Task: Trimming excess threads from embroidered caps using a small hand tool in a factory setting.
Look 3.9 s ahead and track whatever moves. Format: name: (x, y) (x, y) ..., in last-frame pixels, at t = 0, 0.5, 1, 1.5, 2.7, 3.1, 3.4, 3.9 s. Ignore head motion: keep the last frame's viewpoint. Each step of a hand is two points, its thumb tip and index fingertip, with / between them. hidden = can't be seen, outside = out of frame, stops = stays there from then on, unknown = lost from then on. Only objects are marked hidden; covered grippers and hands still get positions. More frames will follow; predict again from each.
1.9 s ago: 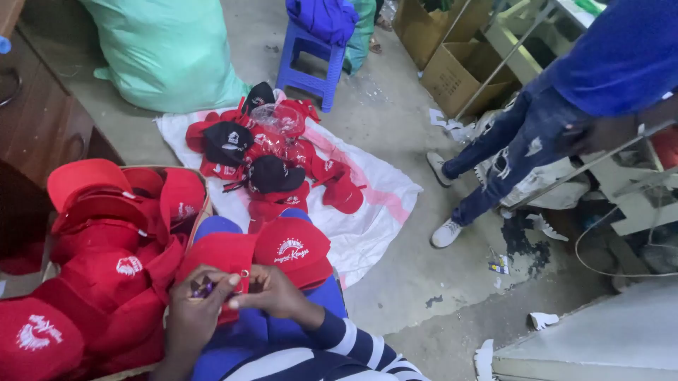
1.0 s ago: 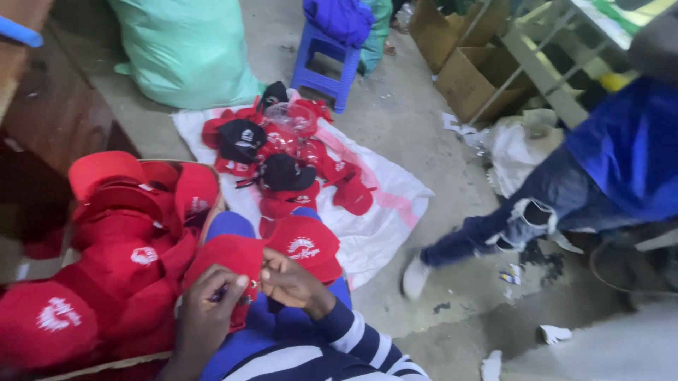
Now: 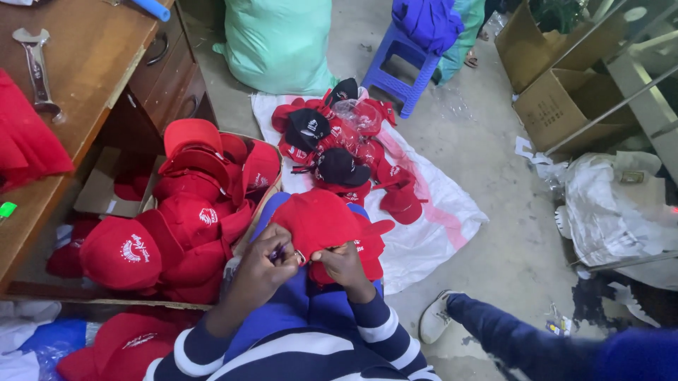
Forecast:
purple thread snips: (278, 255) (277, 250) (279, 256) (278, 239) (284, 243) (273, 247) (269, 247) (278, 231)
red embroidered cap: (315, 222) (327, 224) (337, 232) (337, 238) (343, 240) (333, 234) (320, 243) (323, 241)
left hand: (294, 261)/(292, 256) (301, 258)/(294, 254) (301, 250)/(298, 248) (294, 237)/(292, 243) (311, 265)/(301, 259) (304, 253)/(295, 255) (297, 252)/(291, 258) (301, 245)/(293, 241)
right hand: (313, 255)/(313, 239) (313, 253)/(316, 247) (314, 250)/(314, 247) (310, 254)/(316, 256) (325, 261)/(325, 244) (321, 252)/(320, 237) (306, 259)/(308, 246) (298, 262)/(305, 240)

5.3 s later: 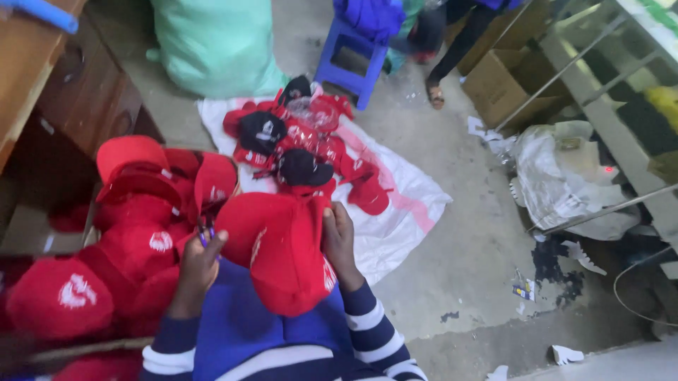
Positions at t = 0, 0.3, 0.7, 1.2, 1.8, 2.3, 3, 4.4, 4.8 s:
purple thread snips: (206, 232) (164, 250) (178, 266) (162, 251) (206, 236) (97, 349) hidden (236, 248) (192, 252)
red embroidered cap: (281, 249) (240, 229) (251, 249) (233, 284) (255, 269) outside outside stops
red embroidered cap: (308, 221) (308, 221) (308, 221) (308, 221) (308, 221) (299, 224) (307, 267) (301, 236) (293, 257)
red embroidered cap: hidden hidden hidden hidden hidden (304, 246) (300, 304) (285, 305) (285, 305)
left hand: (224, 234)/(222, 242) (184, 249)/(185, 260) (186, 256)/(187, 235) (177, 248)/(184, 252) (216, 231)/(222, 232) (99, 327)/(106, 328) (284, 270)/(292, 268) (233, 252)/(236, 226) (206, 240)/(196, 215)
right hand: (326, 208)/(315, 209) (298, 241)/(285, 233) (294, 283)/(286, 255) (266, 264)/(282, 218) (298, 261)/(290, 244) (329, 250)/(333, 228) (327, 293)/(315, 285) (339, 275)/(322, 248) (327, 291)/(314, 253)

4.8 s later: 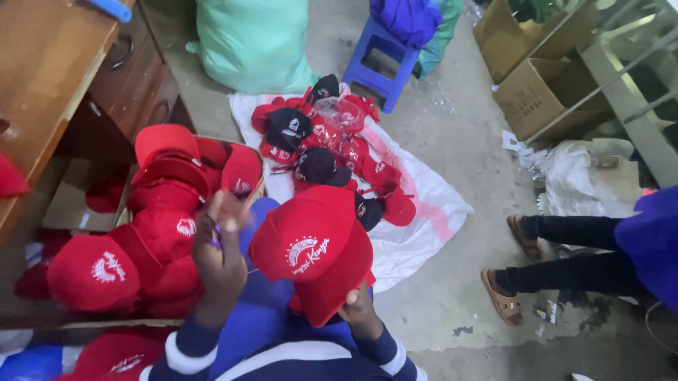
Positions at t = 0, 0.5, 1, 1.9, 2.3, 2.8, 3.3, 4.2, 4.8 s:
purple thread snips: (217, 233) (290, 244) (280, 245) (278, 249) (280, 254) (276, 251) (273, 247) (283, 250) (282, 243)
red embroidered cap: (314, 247) (323, 235) (319, 241) (311, 242) (314, 245) (311, 243) (303, 246) (307, 240) (306, 239)
left hand: (231, 222)/(223, 196) (279, 258)/(292, 230) (278, 256)/(294, 235) (280, 256)/(289, 245) (283, 262)/(288, 245) (279, 260)/(278, 240) (274, 256)/(270, 233) (284, 262)/(278, 236) (281, 258)/(273, 231)
right hand: (345, 285)/(333, 244) (363, 277)/(344, 245) (364, 265)/(341, 246) (344, 259)/(330, 237) (366, 248)/(340, 238) (354, 249)/(328, 232) (332, 272)/(309, 252) (338, 292)/(322, 259) (310, 297)/(312, 277)

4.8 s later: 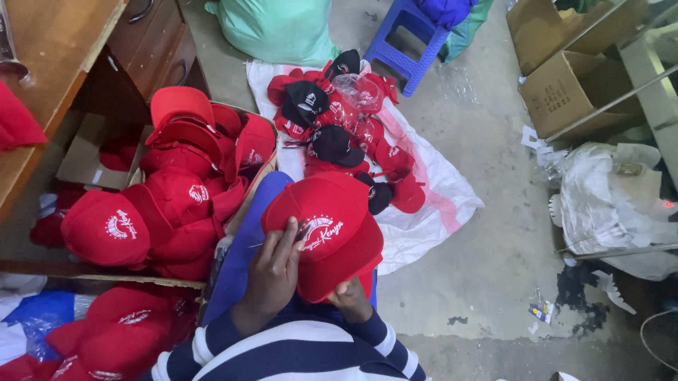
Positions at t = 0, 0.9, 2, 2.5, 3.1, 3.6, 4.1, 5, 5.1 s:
purple thread snips: (301, 232) (305, 229) (276, 287) (276, 281) (277, 285) (315, 238) (321, 246) stops
red embroidered cap: (323, 230) (330, 228) (327, 219) (318, 215) (343, 228) (332, 235) (330, 241) stops
left hand: (299, 247)/(293, 219) (304, 238)/(304, 221) (280, 271)/(301, 255) (273, 257)/(291, 246) (286, 290)/(300, 262) (307, 254)/(312, 228) (313, 261)/(317, 238) (311, 259)/(318, 240) (306, 260)/(311, 236)
right hand: (321, 288)/(325, 267) (352, 285)/(338, 264) (404, 238)/(387, 190) (380, 228)/(374, 220) (355, 241)/(359, 217) (335, 251)/(339, 242) (334, 256)/(335, 235) (328, 258)/(327, 240) (329, 256)/(327, 240)

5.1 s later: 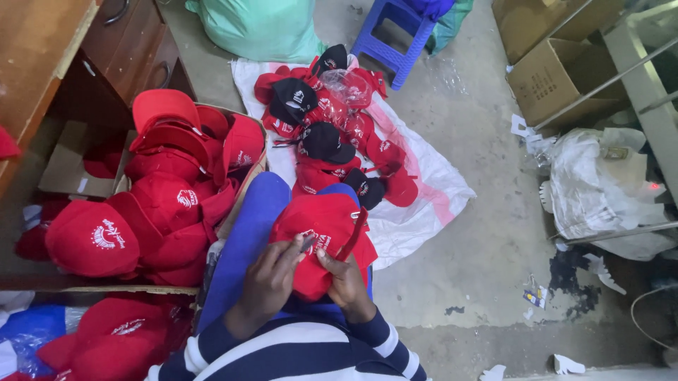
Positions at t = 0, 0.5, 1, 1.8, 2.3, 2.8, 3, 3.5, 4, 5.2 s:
left hand: (297, 259)/(300, 235) (300, 253)/(299, 231) (302, 259)/(304, 236) (302, 256)/(303, 235) (302, 259)/(302, 235) (302, 258)/(304, 235) (302, 258)/(304, 235) (301, 258)/(301, 235) (312, 256)/(313, 237) (297, 250)/(310, 236)
right hand: (320, 253)/(317, 237) (320, 253)/(316, 237) (325, 250)/(317, 238) (324, 252)/(316, 241) (325, 253)/(316, 242) (327, 252)/(319, 240) (326, 252)/(318, 241) (327, 255)/(320, 243) (350, 237)/(330, 233) (344, 242)/(327, 240)

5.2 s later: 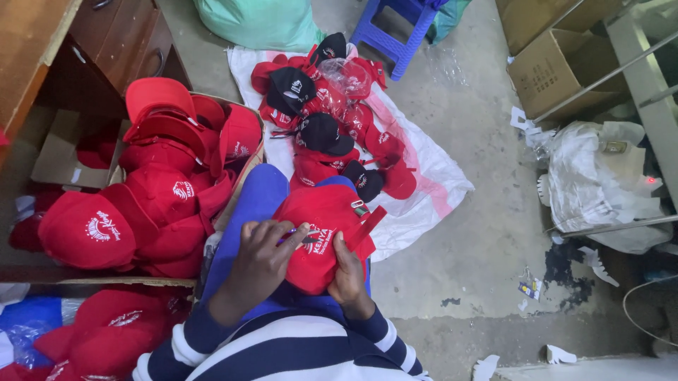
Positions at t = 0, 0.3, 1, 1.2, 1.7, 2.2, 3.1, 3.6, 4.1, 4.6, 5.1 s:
purple thread snips: (301, 236) (301, 231) (305, 253) (308, 257) (313, 260) (314, 259) (313, 254) (309, 248) (308, 246) stops
left hand: (295, 242)/(309, 228) (299, 234)/(307, 229) (302, 264)/(303, 240) (309, 272)/(306, 247) (310, 273)/(308, 249) (311, 273)/(307, 248) (312, 267)/(309, 248) (309, 261)/(318, 236) (307, 259)/(317, 233) (306, 257)/(315, 232) (307, 246)/(317, 239)
right hand: (342, 234)/(325, 232) (338, 234)/(321, 233) (344, 229)/(326, 233) (344, 233)/(328, 234) (347, 233)/(333, 228) (347, 235)/(331, 237) (345, 239)/(330, 245) (349, 242)/(330, 242) (347, 241)/(327, 243) (347, 242)/(331, 237) (340, 240)/(328, 248)

